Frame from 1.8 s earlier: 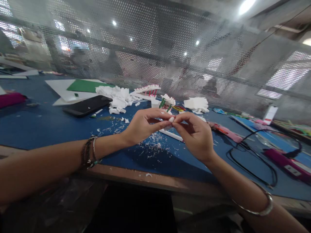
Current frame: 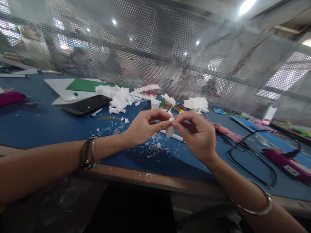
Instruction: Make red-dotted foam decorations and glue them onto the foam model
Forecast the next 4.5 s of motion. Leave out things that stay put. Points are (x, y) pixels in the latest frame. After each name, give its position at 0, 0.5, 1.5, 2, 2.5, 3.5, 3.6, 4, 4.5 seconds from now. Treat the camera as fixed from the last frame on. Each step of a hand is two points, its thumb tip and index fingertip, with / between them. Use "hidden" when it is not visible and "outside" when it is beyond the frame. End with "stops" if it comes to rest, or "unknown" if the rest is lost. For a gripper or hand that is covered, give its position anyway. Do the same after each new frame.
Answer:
small white foam piece: (171, 127) (170, 127) (169, 126) (169, 126) (169, 126) (167, 122) (166, 121) (163, 116) (165, 115)
pink hot glue gun: (226, 132) (226, 132) (226, 132) (226, 132) (226, 132) (226, 132) (229, 130) (241, 106) hidden
left hand: (172, 125)/(172, 122) (172, 124)/(172, 122) (171, 124)/(172, 122) (171, 124)/(171, 121) (172, 124)/(171, 122) (167, 121)/(167, 119) (167, 120)/(166, 118) (163, 114)/(161, 112) (164, 114)/(162, 110)
right hand: (174, 124)/(175, 125) (173, 123)/(175, 124) (174, 122)/(173, 122) (173, 124)/(174, 122) (174, 126)/(175, 127) (221, 131)/(226, 134) (221, 132)/(221, 131) (225, 115)/(231, 120) (202, 109)/(211, 107)

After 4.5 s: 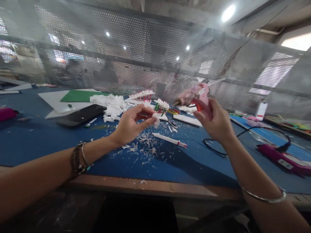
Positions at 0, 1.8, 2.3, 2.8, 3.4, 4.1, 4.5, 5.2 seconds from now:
small white foam piece: (156, 120) (156, 118) (156, 124) (158, 128) (160, 130) (161, 135) (162, 138) (159, 135)
pink hot glue gun: hidden hidden (213, 124) (222, 132) stops
left hand: (156, 119)/(154, 116) (156, 118)/(153, 115) (156, 121)/(155, 120) (160, 125)/(158, 125) (161, 128)/(160, 127) (163, 131)/(163, 123) (163, 136)/(163, 123) (161, 134)/(162, 122)

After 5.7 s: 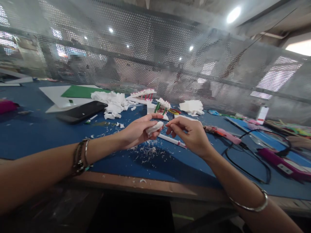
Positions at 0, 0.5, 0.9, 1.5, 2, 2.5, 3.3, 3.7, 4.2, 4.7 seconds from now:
small white foam piece: (155, 128) (159, 128) (163, 129) (164, 133) stops
left hand: (158, 122)/(162, 118) (162, 123)/(163, 120) (164, 128)/(164, 122) (165, 131)/(165, 126) (166, 131)/(165, 130) (165, 132)/(166, 128) (164, 130)/(165, 127) (165, 132)/(165, 129) (164, 132)/(165, 130) (163, 136)/(159, 144)
right hand: (171, 125)/(166, 128) (169, 126)/(170, 129) (177, 118)/(173, 125) (164, 134)/(158, 132) (165, 136)/(156, 130) (173, 129)/(167, 132) (173, 125)/(166, 129) (162, 137)/(160, 134) (164, 136)/(160, 134) (163, 138)/(160, 129)

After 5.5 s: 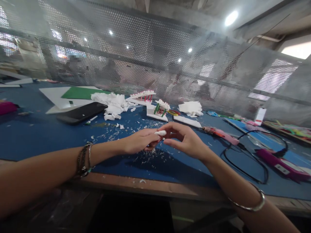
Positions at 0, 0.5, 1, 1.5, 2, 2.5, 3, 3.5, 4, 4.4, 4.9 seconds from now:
right hand: (163, 142)/(159, 134) (161, 140)/(161, 137) (160, 140)/(162, 137) (162, 139)/(161, 136) (161, 139)/(164, 138) (163, 142)/(163, 139) (162, 141)/(163, 138) (162, 142)/(164, 140) (165, 136)/(163, 135) (165, 132)/(166, 136) (165, 130)/(166, 137)

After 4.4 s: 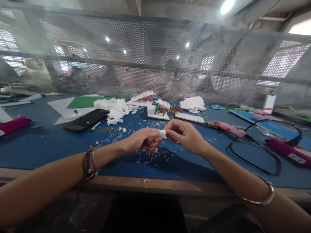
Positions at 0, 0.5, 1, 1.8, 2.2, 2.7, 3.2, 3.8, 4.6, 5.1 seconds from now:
small white foam piece: (161, 134) (161, 133) (162, 135) (158, 128) (154, 124) (147, 124) (147, 125) (147, 123) (155, 125) (150, 138)
white marker with red tip: (168, 138) (168, 138) (168, 138) (168, 138) (170, 124) (170, 124) (169, 124) (169, 123) (185, 110) (190, 122)
left hand: (162, 132)/(155, 142) (162, 131)/(155, 142) (164, 134)/(154, 144) (160, 126)/(164, 135) (156, 125)/(158, 129) (147, 127)/(141, 130) (150, 127)/(141, 130) (149, 126)/(142, 129) (157, 127)/(161, 132) (163, 142)/(145, 144)
right hand: (164, 131)/(166, 134) (165, 129)/(166, 135) (160, 137)/(162, 137) (167, 132)/(166, 128) (177, 129)/(178, 132) (170, 127)/(176, 132) (170, 127)/(175, 131) (170, 125)/(177, 131) (182, 120)/(182, 108) unknown

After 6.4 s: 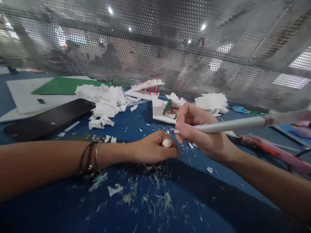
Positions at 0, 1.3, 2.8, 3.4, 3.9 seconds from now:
white marker with red tip: (241, 124) (223, 106) (223, 110) (223, 109) (231, 108)
right hand: (173, 128)/(183, 128) (167, 129)/(184, 131) (166, 127)/(182, 132) (166, 130)/(183, 134) (166, 133)/(182, 134)

